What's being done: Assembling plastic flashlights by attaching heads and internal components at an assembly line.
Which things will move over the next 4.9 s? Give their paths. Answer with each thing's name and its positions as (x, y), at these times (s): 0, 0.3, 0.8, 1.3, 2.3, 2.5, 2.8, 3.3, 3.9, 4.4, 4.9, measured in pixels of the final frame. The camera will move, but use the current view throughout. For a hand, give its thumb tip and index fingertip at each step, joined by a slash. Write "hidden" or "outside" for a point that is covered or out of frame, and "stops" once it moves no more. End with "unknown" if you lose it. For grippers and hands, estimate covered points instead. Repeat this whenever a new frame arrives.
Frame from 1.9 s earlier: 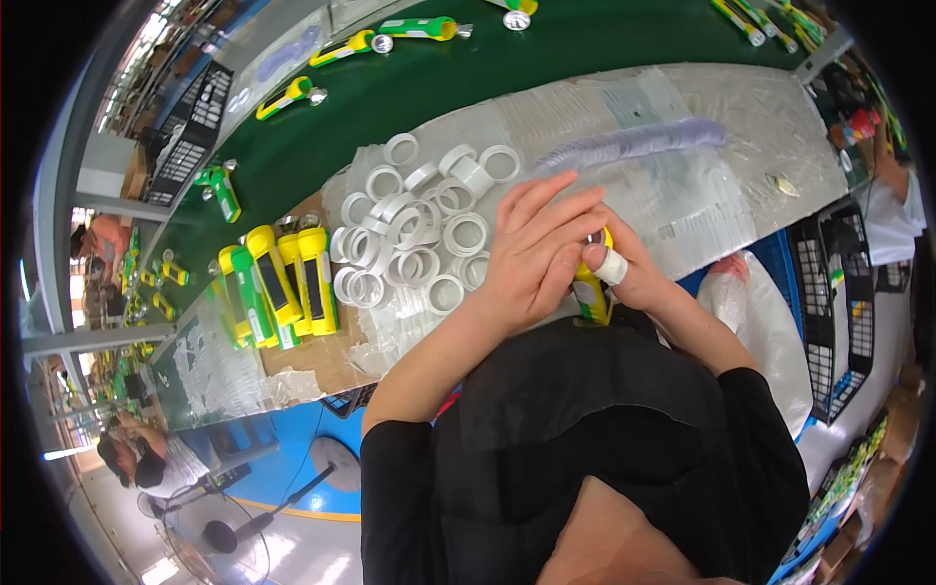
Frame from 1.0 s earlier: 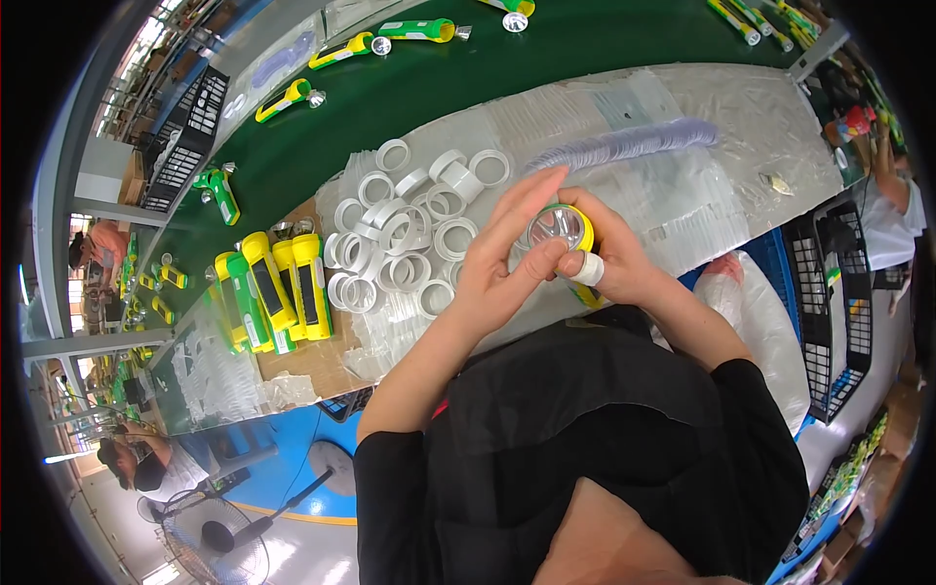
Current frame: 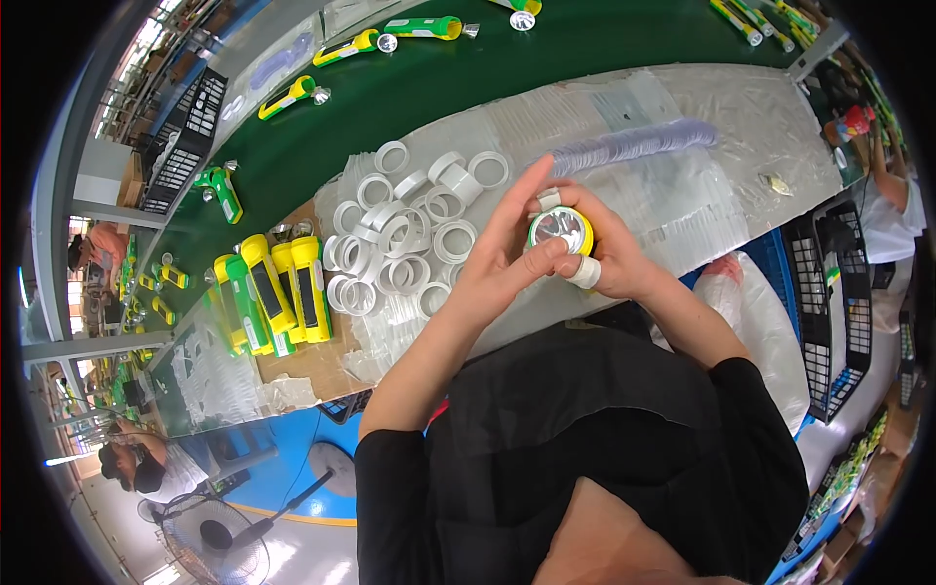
yellow and green flashlight: (563, 238) (574, 238) (576, 201) (577, 177) (579, 191) (590, 192) (594, 198) (599, 199) (597, 197) (593, 200) (583, 178)
white plastic ring: hidden hidden (442, 171) (452, 139) (570, 152) (601, 147) (618, 149) (625, 150) (620, 135) (617, 140) (581, 131)
left hand: (562, 248)/(550, 166) (553, 239)/(581, 199) (438, 162)/(434, 146) (461, 146)/(454, 131) (578, 204)/(581, 157) (598, 205)/(608, 150) (615, 194)/(614, 152) (630, 189)/(628, 148) (630, 179)/(619, 140) (628, 182)/(618, 142) (603, 174)/(586, 133)
right hand: (549, 266)/(539, 204) (548, 265)/(545, 207) (558, 198)/(564, 152) (564, 164)/(566, 130) (591, 190)/(584, 122) (622, 179)/(614, 131) (640, 172)/(625, 141) (636, 165)/(643, 137) (637, 147)/(650, 115) (619, 164)/(631, 125) (571, 185)/(589, 140)

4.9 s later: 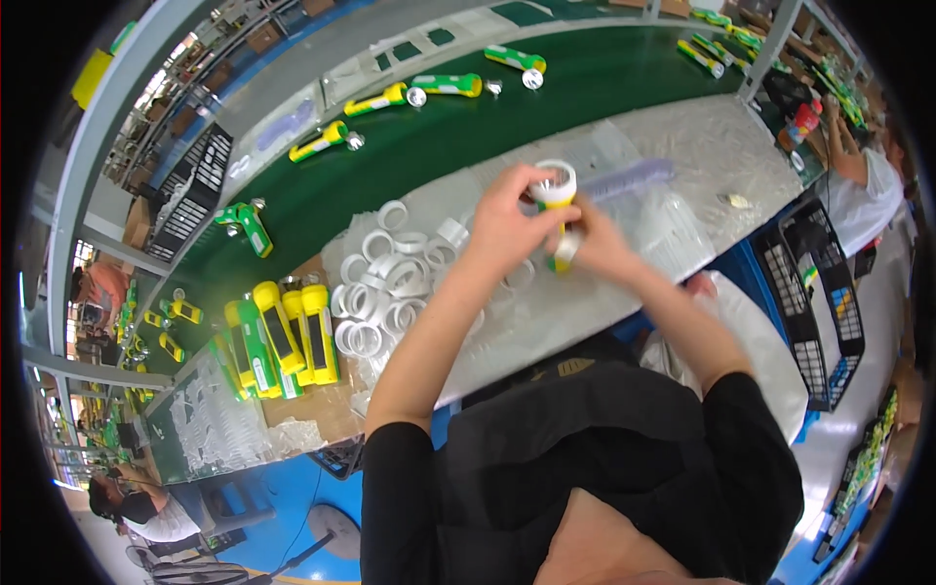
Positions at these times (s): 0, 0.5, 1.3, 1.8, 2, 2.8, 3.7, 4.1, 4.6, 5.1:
yellow and green flashlight: (557, 222) (536, 202) (399, 134) stops
yellow and green flashlight: (515, 58) (515, 58) (458, 60) (495, 72) (615, 70) (678, 136) (499, 325) (526, 319) (572, 288) (566, 275)
yellow and green flashlight: (376, 101) (376, 101) (387, 106) (411, 73) (553, 71) (645, 115) (647, 132) stops
yellow and green flashlight: (448, 85) (448, 85) (448, 85) (513, 73) (621, 81) (715, 131) stops
white plastic ring: (551, 181) (520, 195) (397, 156) stops
left hand: (572, 213)/(555, 181) (540, 194)/(532, 129) (378, 115)/(380, 92) (413, 83)/(412, 57) (534, 85)/(541, 55) (646, 169)/(653, 124) (478, 258)/(520, 258) (506, 299)/(531, 275) (512, 247)/(508, 212) (540, 279)/(549, 244)
right hand: (547, 229)/(559, 190) (549, 236)/(520, 213) (467, 78)/(483, 69) (518, 93)/(515, 82) (634, 103)/(636, 83) (683, 159)/(677, 126) (517, 343)/(492, 327) (514, 316)/(501, 287) (575, 265)/(546, 255) (563, 268)/(532, 256)

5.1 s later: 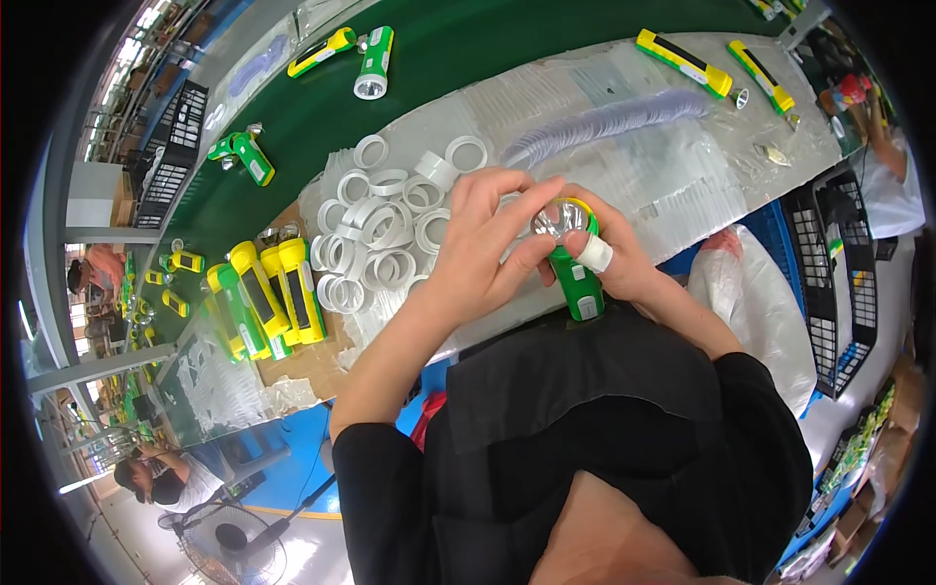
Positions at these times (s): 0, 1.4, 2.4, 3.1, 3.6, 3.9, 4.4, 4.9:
yellow and green flashlight: (575, 260) (545, 199) (584, 197) (583, 205) (580, 206) (576, 203) (577, 210) (566, 182)
white plastic ring: (467, 154) (520, 152) (599, 150) (605, 150) (599, 146) (595, 135) (594, 150) (562, 137)
left hand: (544, 234)/(556, 190) (532, 197)/(523, 156) (607, 195)/(601, 154) (613, 190)/(608, 155) (611, 191)/(605, 155) (610, 183)/(601, 146) (602, 187)/(595, 148) (578, 176)/(561, 139)
right hand: (573, 227)/(536, 201) (523, 181)/(508, 137) (636, 167)/(612, 136) (614, 178)/(614, 130) (596, 171)/(623, 118) (593, 155)/(629, 114) (592, 180)/(621, 134) (542, 199)/(562, 145)

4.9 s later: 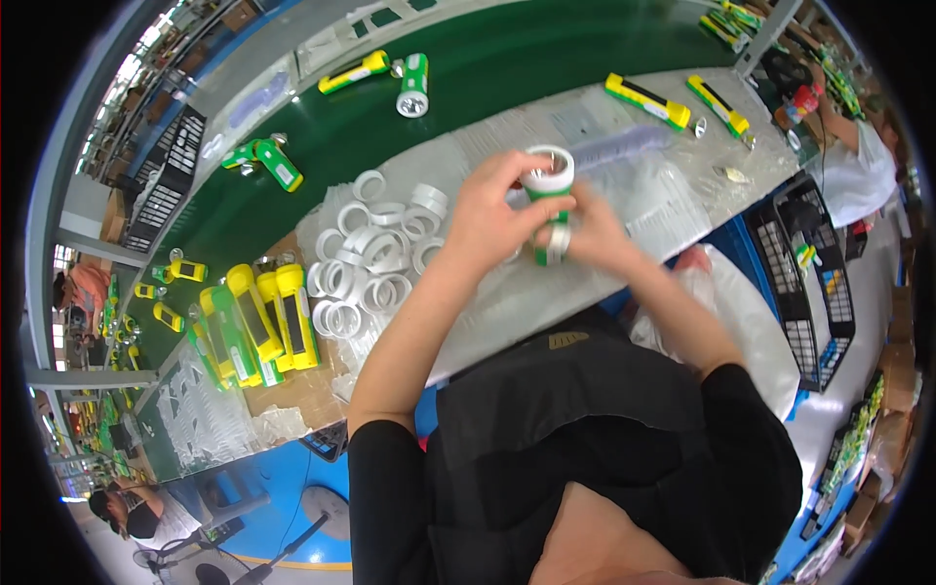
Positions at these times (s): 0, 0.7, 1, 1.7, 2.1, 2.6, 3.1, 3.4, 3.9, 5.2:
yellow and green flashlight: (414, 85) (489, 53) (489, 48) (529, 36) stops
yellow and green flashlight: (550, 209) (458, 104) (433, 79) stops
yellow and green flashlight: (354, 72) (354, 72) (358, 73) (540, 185) (557, 296) (590, 280) (603, 278) (593, 287) (574, 299) (531, 241)
white plastic ring: (412, 104) (489, 83) (496, 67) (515, 56) stops
white plastic ring: (547, 168) (459, 109) (433, 95) stops
white plastic ring: (500, 248) (500, 248) (500, 248) (500, 248) (500, 248) (500, 248) (499, 219) (460, 232) (460, 232) (506, 201)
left hand: (561, 201)/(547, 169) (455, 84)/(447, 37) (365, 87)/(367, 59) (471, 137)/(479, 132) (527, 246)/(545, 228) (515, 254)/(493, 198) (512, 254)/(495, 227) (528, 268)/(524, 230) (547, 281)/(563, 244) (523, 241)/(513, 204)
right hand: (530, 224)/(545, 179) (505, 70)/(481, 51) (505, 54)/(480, 46) (541, 184)/(509, 161) (534, 285)/(513, 258) (594, 241)/(562, 222) (612, 243)/(578, 221) (606, 255)/(566, 233) (565, 279)/(539, 256) (510, 224)/(499, 177)

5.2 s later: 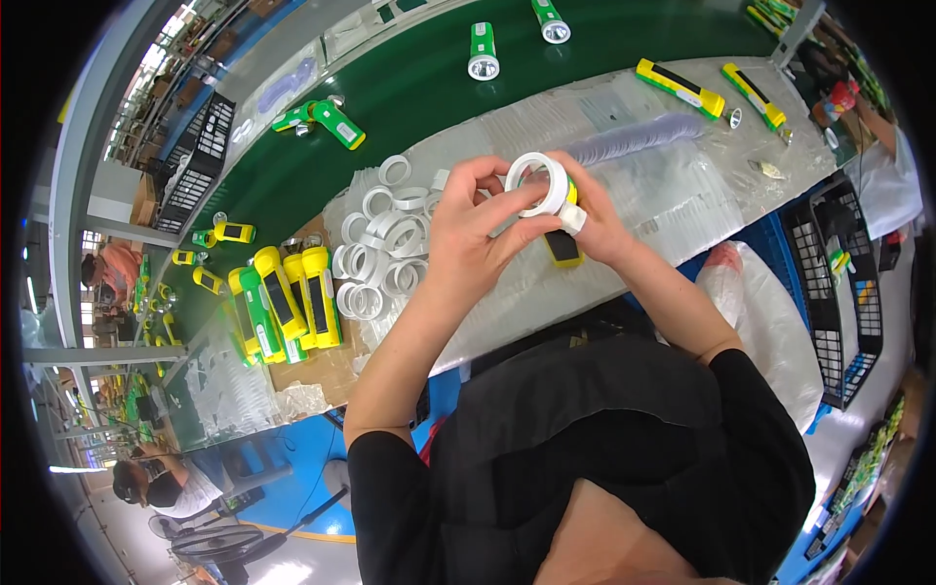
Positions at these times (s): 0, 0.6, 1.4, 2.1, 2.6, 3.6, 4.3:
yellow and green flashlight: (560, 227) (585, 234) (587, 240) (558, 219) (482, 19) (449, 41) (449, 41)
yellow and green flashlight: (680, 88) (680, 88) (680, 88) (680, 88) (683, 86) (575, 218) (562, 291)
white plastic ring: (535, 184) (598, 184) (608, 189) (546, 188) (447, 20) (442, 60) (442, 60)
left hand: (553, 226)/(543, 188) (601, 229)/(598, 189) (616, 221)/(612, 185) (574, 212)/(552, 182) (473, 53)/(453, 28) (542, 263)/(535, 230) (531, 243)/(544, 219)
right hand: (540, 208)/(530, 160) (623, 208)/(597, 166) (610, 206)/(626, 161) (533, 254)/(550, 207) (641, 91)/(647, 62) (596, 156)/(553, 157) (539, 266)/(517, 233)

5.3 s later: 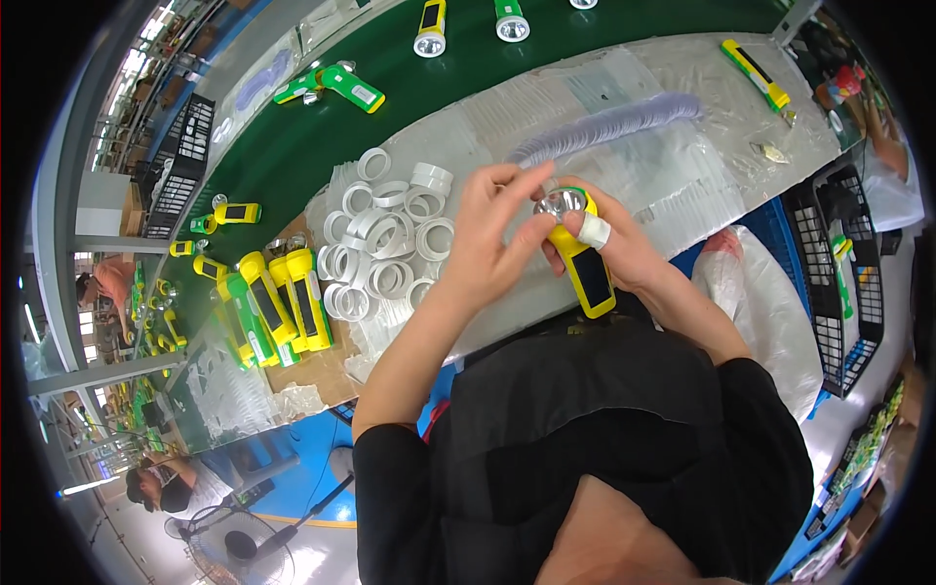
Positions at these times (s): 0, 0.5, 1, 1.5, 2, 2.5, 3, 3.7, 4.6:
yellow and green flashlight: (582, 256) (549, 280) (553, 202) (548, 185) (564, 196) (577, 201) stops
white plastic ring: (431, 178) (431, 178) (465, 154) (502, 146) (543, 154) (596, 148) (609, 147) (595, 140) (636, 147)
left hand: (541, 214)/(535, 163) (521, 229)/(540, 199) (471, 169)/(457, 136) (518, 182)/(503, 144) (556, 205)/(553, 153) (606, 190)/(599, 154) (614, 186)/(614, 151) (605, 174)/(593, 138) (603, 246)/(598, 140)
right hand: (568, 203)/(540, 193) (526, 223)/(502, 223) (543, 171)/(518, 149) (523, 168)/(508, 135) (564, 178)/(554, 120) (636, 154)/(597, 132) (621, 164)/(618, 125) (579, 142)/(607, 106) (623, 186)/(616, 135)

